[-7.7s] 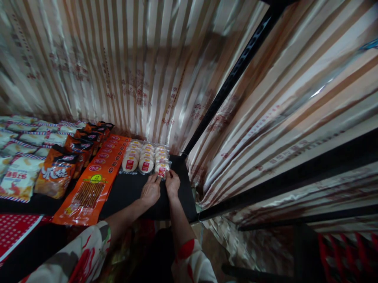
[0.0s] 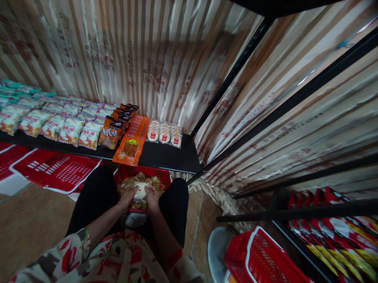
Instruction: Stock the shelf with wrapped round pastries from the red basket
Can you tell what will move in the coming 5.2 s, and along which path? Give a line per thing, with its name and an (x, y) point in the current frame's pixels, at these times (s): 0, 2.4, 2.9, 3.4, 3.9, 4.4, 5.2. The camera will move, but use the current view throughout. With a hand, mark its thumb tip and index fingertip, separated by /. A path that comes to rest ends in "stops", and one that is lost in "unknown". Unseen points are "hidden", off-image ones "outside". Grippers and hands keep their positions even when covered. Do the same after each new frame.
wrapped round white pastry with red label: (141, 191) (146, 182) (145, 186) (145, 191) (156, 179) (158, 173) (162, 158)
right hand: (145, 186)/(146, 186) (148, 185)/(154, 179) (147, 189)/(145, 179) (150, 189)/(151, 182) (158, 180)/(159, 178) (164, 174)/(161, 174) (168, 159)/(166, 159)

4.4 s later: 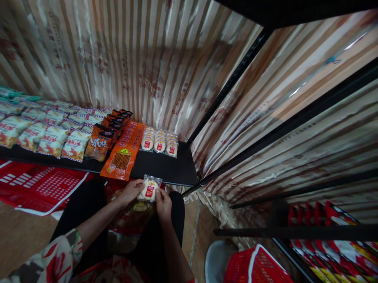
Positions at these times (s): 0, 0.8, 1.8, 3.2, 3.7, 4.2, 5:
wrapped round white pastry with red label: (150, 189) (156, 171) (157, 161) (160, 151) stops
left hand: (148, 185)/(148, 187) (148, 170)/(150, 168) (151, 162)/(153, 157) (154, 154)/(156, 148) (155, 153)/(156, 148) (155, 154)/(156, 149) (155, 157)/(158, 155)
right hand: (157, 191)/(154, 189) (161, 173)/(160, 172) (163, 162)/(162, 162) (165, 153)/(166, 151) (165, 154)/(167, 150) (164, 155)/(163, 153) (164, 154)/(163, 153)

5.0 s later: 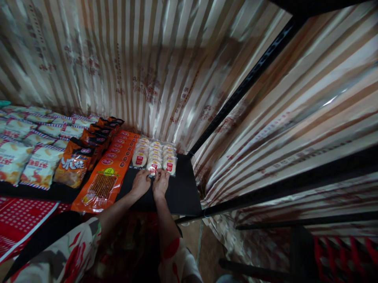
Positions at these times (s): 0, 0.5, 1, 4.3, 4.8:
left hand: (147, 178)/(151, 173) (146, 183)/(151, 178) (142, 195)/(147, 192) (106, 226)/(107, 226) (101, 229)/(100, 226)
right hand: (159, 174)/(157, 172) (157, 178)/(154, 175) (149, 195)/(145, 190) (110, 224)/(116, 223) (127, 225)/(128, 223)

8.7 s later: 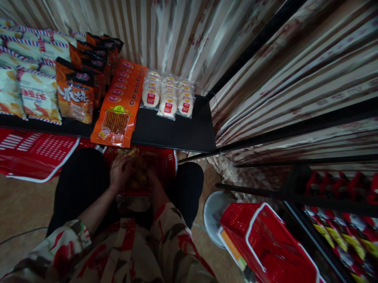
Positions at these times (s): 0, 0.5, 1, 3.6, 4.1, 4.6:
wrapped round white pastry with red label: hidden hidden hidden (162, 165) (152, 165) (141, 165)
left hand: (129, 163)/(132, 160) (137, 171)/(138, 171) (134, 170)/(137, 169) (128, 170)/(129, 164) (134, 177)/(140, 171) (130, 174)/(133, 170)

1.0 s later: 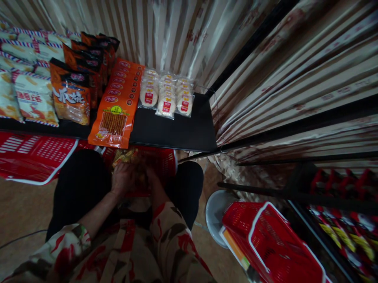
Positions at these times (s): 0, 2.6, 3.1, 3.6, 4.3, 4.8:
wrapped round white pastry with red label: hidden (161, 165) (152, 165) (141, 166) (143, 164) (141, 169)
left hand: (134, 171)/(136, 169) (127, 171)/(128, 165) (133, 178)/(140, 172) (129, 174)/(133, 170) (130, 174)/(133, 169) (132, 168)/(137, 168)

